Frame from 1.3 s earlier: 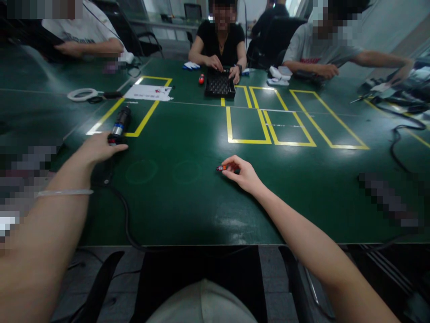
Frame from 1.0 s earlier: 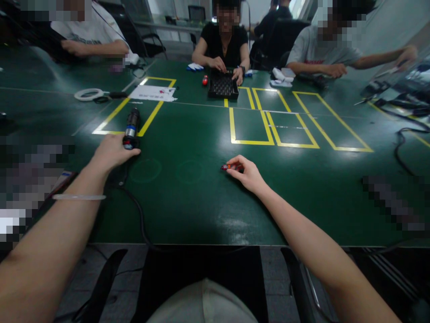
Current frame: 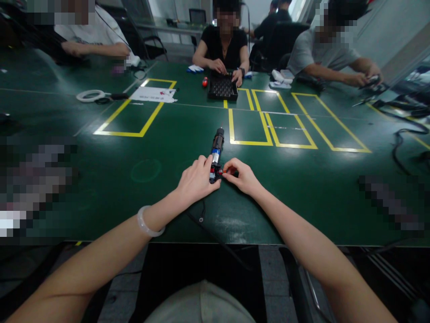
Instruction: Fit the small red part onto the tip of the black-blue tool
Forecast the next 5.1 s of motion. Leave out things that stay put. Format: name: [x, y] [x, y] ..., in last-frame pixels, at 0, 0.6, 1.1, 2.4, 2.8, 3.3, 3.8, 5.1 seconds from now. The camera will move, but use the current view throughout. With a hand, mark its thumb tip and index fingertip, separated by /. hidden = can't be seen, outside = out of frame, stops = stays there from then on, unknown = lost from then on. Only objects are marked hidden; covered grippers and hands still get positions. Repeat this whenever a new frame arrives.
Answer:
black-blue corded electric screwdriver: [216, 154] [218, 155] [211, 153] [130, 125] [133, 121] [133, 127] stops
small red part: [222, 172] [220, 173] [207, 170] [128, 141] [132, 127] [221, 176] [221, 174] [221, 172]
left hand: [219, 179]/[214, 159] [223, 178]/[216, 159] [210, 173]/[206, 153] [133, 144]/[123, 138] [138, 131]/[136, 128] [220, 175]/[225, 159] [215, 178]/[218, 171] [140, 146]/[124, 136]
right hand: [223, 175]/[225, 173] [225, 171]/[221, 174] [226, 172]/[220, 170] [227, 170]/[223, 170] [227, 171]/[223, 170] [217, 182]/[216, 175] [218, 178]/[219, 175] [222, 176]/[223, 172]

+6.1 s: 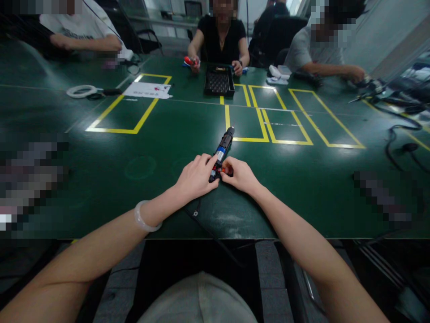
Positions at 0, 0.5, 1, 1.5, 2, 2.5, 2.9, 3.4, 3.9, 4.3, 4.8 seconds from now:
black-blue corded electric screwdriver: [221, 154] [222, 154] [221, 150] [164, 130] [127, 124] [126, 124] [127, 126] [127, 126] [127, 126] [127, 126] [125, 124]
small red part: [223, 170] [221, 171] [215, 169] [161, 146] [128, 140] [124, 135] [162, 140] [214, 174] [216, 169] [215, 172] [220, 166]
left hand: [216, 178]/[218, 157] [218, 178]/[218, 157] [217, 171]/[216, 153] [165, 148]/[156, 134] [136, 140]/[121, 130] [133, 139]/[121, 139] [161, 136]/[163, 135] [214, 167]/[221, 158] [214, 172]/[214, 170] [214, 167]/[211, 172] [134, 144]/[118, 137]
right hand: [222, 174]/[225, 172] [222, 173]/[223, 175] [225, 167]/[222, 166] [226, 167]/[223, 169] [226, 168]/[223, 170] [225, 168]/[223, 170] [224, 168]/[222, 170] [215, 178]/[215, 175] [217, 171]/[216, 170] [214, 175]/[216, 171] [220, 170]/[218, 167]

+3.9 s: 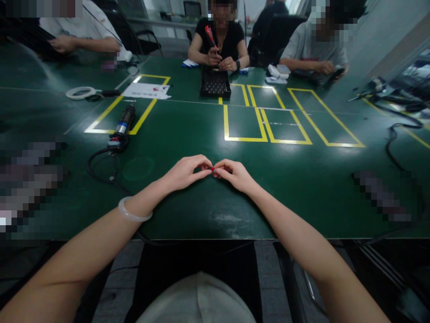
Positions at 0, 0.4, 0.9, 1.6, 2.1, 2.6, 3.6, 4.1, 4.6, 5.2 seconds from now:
black-blue corded electric screwdriver: [123, 127] [123, 127] [122, 125] [179, 136] [210, 152] [210, 151] [140, 126] [135, 124] stops
small red part: [214, 170] [212, 172] [217, 166] [216, 166] [214, 169] [209, 170] [142, 140] [135, 137] [170, 137] [209, 173]
left hand: [212, 172]/[212, 170] [211, 167]/[209, 173] [132, 145]/[116, 138] [183, 159]/[177, 140] [209, 177]/[213, 154] [212, 173]/[210, 155] [147, 141]/[135, 131] [141, 139]/[132, 137] [169, 138]/[172, 136] [205, 162]/[213, 151]

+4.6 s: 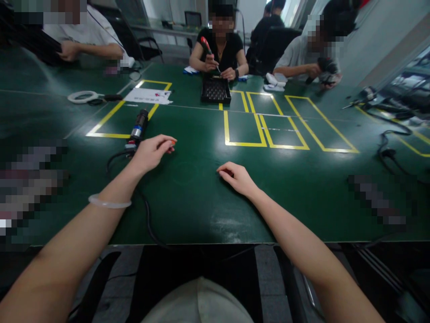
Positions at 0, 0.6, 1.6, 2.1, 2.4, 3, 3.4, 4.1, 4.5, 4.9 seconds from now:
black-blue corded electric screwdriver: [138, 130] [138, 130] [138, 129] [142, 130] [167, 137] [217, 156] [217, 155] [205, 149] [140, 130] [126, 128]
small red part: [173, 142] [211, 177] [220, 170] [224, 166] [222, 167] [222, 170] [221, 171] [200, 167] [137, 145] [124, 142]
left hand: [172, 142]/[175, 140] [208, 167]/[215, 156] [145, 149]/[135, 135] [150, 149]/[139, 135] [176, 158]/[168, 139] [216, 181]/[217, 158] [217, 180]/[218, 158] [202, 169]/[200, 151] [143, 148]/[133, 134] [131, 146]/[121, 136]
right hand: [220, 173]/[218, 174] [213, 181]/[212, 177] [221, 168]/[221, 171] [223, 165]/[222, 165] [220, 171]/[220, 166] [221, 174]/[220, 170] [220, 175]/[219, 172] [224, 172]/[220, 170] stops

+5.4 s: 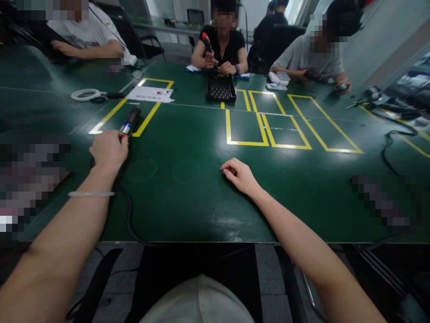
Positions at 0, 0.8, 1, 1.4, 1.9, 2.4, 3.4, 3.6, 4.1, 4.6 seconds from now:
black-blue corded electric screwdriver: [128, 125] [131, 128] [131, 128] [131, 128] [131, 128] [131, 127] [214, 156] [216, 158] [217, 156] [205, 150]
small red part: [124, 135] [214, 177] [217, 172] [216, 173] [217, 171] [218, 172] [217, 172] [216, 173] [213, 174] [198, 169]
left hand: [129, 135]/[124, 135] [212, 171]/[220, 161] [209, 171]/[215, 167] [213, 176]/[215, 172] [201, 162]/[200, 153] [140, 147]/[124, 139] [209, 179]/[209, 157] [211, 181]/[212, 159] [215, 179]/[213, 159] [200, 171]/[197, 153]
right hand: [225, 171]/[222, 171] [214, 181]/[213, 177] [216, 177]/[215, 173] [216, 171]/[215, 176] [218, 175]/[220, 172] [218, 176]/[220, 173] [218, 177]/[219, 174] [217, 177]/[218, 175] [219, 176]/[215, 178] [225, 172]/[219, 170]

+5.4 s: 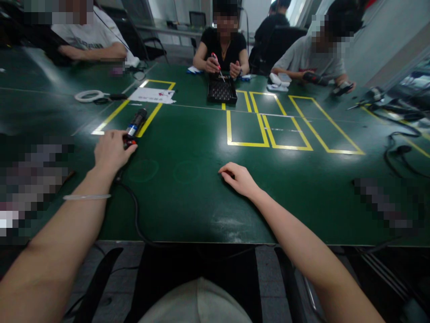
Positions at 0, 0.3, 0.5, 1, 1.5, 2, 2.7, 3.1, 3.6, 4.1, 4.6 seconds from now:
black-blue corded electric screwdriver: [134, 127] [134, 127] [133, 127] [136, 130] [136, 130] [136, 130] [136, 130] [133, 128] [150, 131] [206, 151] [218, 157]
small red part: [132, 143] [131, 140] [128, 136] [209, 171] [217, 173] [216, 175] [217, 172] stops
left hand: [137, 145]/[127, 134] [136, 143]/[127, 141] [132, 137]/[126, 135] [210, 168]/[215, 154] [207, 173]/[212, 169] [213, 178]/[215, 174] [204, 167]/[202, 156] [141, 147]/[127, 135] [159, 151]/[148, 137] [205, 173]/[203, 153] [213, 180]/[215, 159]
right hand: [223, 174]/[219, 175] [223, 174]/[219, 176] [222, 174]/[219, 175] [216, 181]/[214, 172] [217, 178]/[216, 174] [217, 171]/[217, 182] [216, 177]/[218, 173] stops

